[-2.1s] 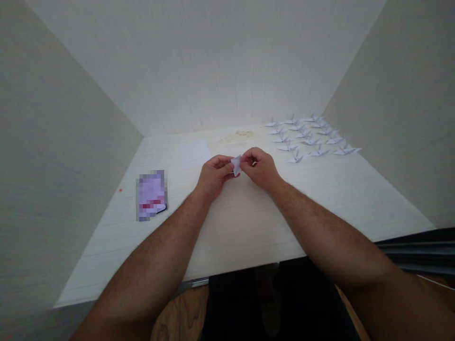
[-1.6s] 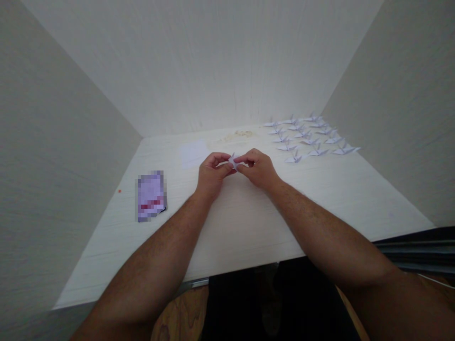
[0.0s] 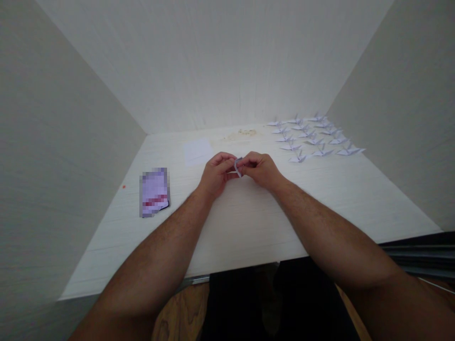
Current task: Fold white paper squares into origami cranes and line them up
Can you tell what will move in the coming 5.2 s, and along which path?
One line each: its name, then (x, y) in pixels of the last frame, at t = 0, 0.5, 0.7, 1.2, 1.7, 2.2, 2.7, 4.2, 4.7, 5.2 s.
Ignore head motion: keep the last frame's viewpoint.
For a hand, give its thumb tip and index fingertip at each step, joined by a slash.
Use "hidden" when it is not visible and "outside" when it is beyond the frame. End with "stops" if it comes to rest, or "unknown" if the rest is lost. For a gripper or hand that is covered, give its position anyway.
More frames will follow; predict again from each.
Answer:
left hand: (237, 160)/(233, 160) (243, 168)/(237, 160) (243, 167)/(238, 159) (242, 164)/(238, 158) (243, 165)/(239, 159) (241, 165)/(240, 157) stops
right hand: (238, 169)/(237, 167) (239, 167)/(239, 166) (239, 166)/(239, 165) (241, 163)/(242, 165) (242, 165)/(241, 166) (242, 167)/(241, 170) (247, 158)/(248, 160) (246, 159)/(245, 161) (244, 161)/(245, 161) (245, 164)/(245, 162)

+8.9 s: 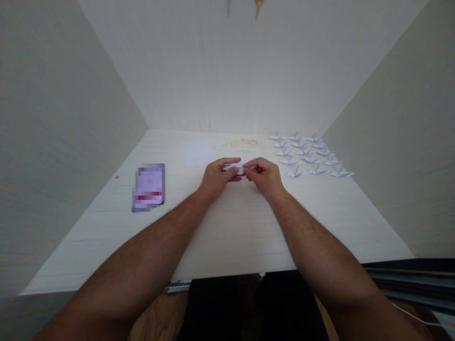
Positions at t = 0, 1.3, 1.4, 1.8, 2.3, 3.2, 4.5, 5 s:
partly folded white paper crane: (240, 170) (239, 168) (240, 168) (239, 169) (238, 170) (238, 171) (238, 168) (232, 164)
left hand: (241, 169)/(240, 160) (240, 170)/(235, 163) (240, 169)/(234, 162) (239, 167)/(234, 163) (237, 165)/(234, 165) (239, 167)/(235, 167) (241, 171)/(235, 162) (236, 166)/(228, 161)

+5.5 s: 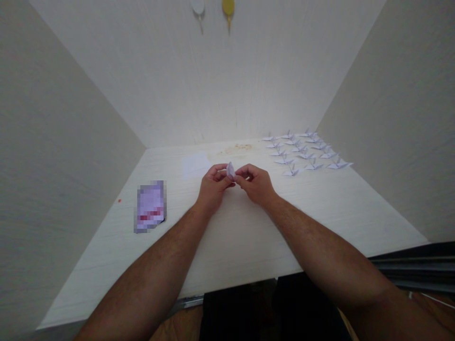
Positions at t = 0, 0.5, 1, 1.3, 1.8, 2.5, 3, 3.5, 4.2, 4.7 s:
left hand: (235, 177)/(229, 168) (234, 176)/(227, 166) (236, 179)/(232, 172) (234, 175)/(232, 173) (234, 173)/(232, 172) (232, 174)/(229, 175) (235, 175)/(232, 179) (236, 173)/(233, 180) (236, 174)/(235, 182) (238, 175)/(236, 184)
right hand: (234, 177)/(236, 177) (236, 175)/(237, 174) (238, 176)/(236, 173) (234, 177)/(235, 175) (235, 175)/(236, 179) (236, 179)/(239, 185) (234, 177)/(240, 180) (234, 177)/(241, 181) (234, 177)/(244, 180) (241, 169)/(244, 174)

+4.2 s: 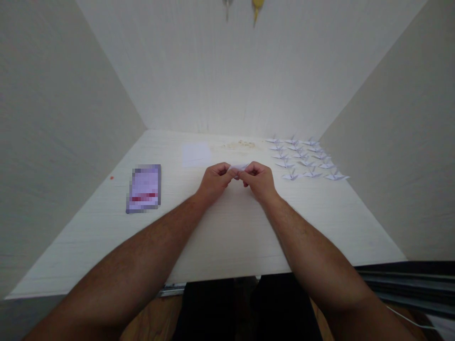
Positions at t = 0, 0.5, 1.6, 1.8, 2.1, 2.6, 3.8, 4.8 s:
left hand: (239, 169)/(235, 176) (239, 170)/(236, 179) (238, 170)/(234, 177) (239, 172)/(233, 178) (240, 172)/(234, 179) (240, 173)/(235, 177) (235, 169)/(235, 170) (233, 167)/(229, 167)
right hand: (236, 172)/(244, 176) (244, 164)/(246, 170) (238, 169)/(245, 173) (241, 168)/(247, 173) (238, 170)/(243, 172) (239, 169)/(244, 175) (241, 168)/(242, 169) (238, 172)/(244, 163)

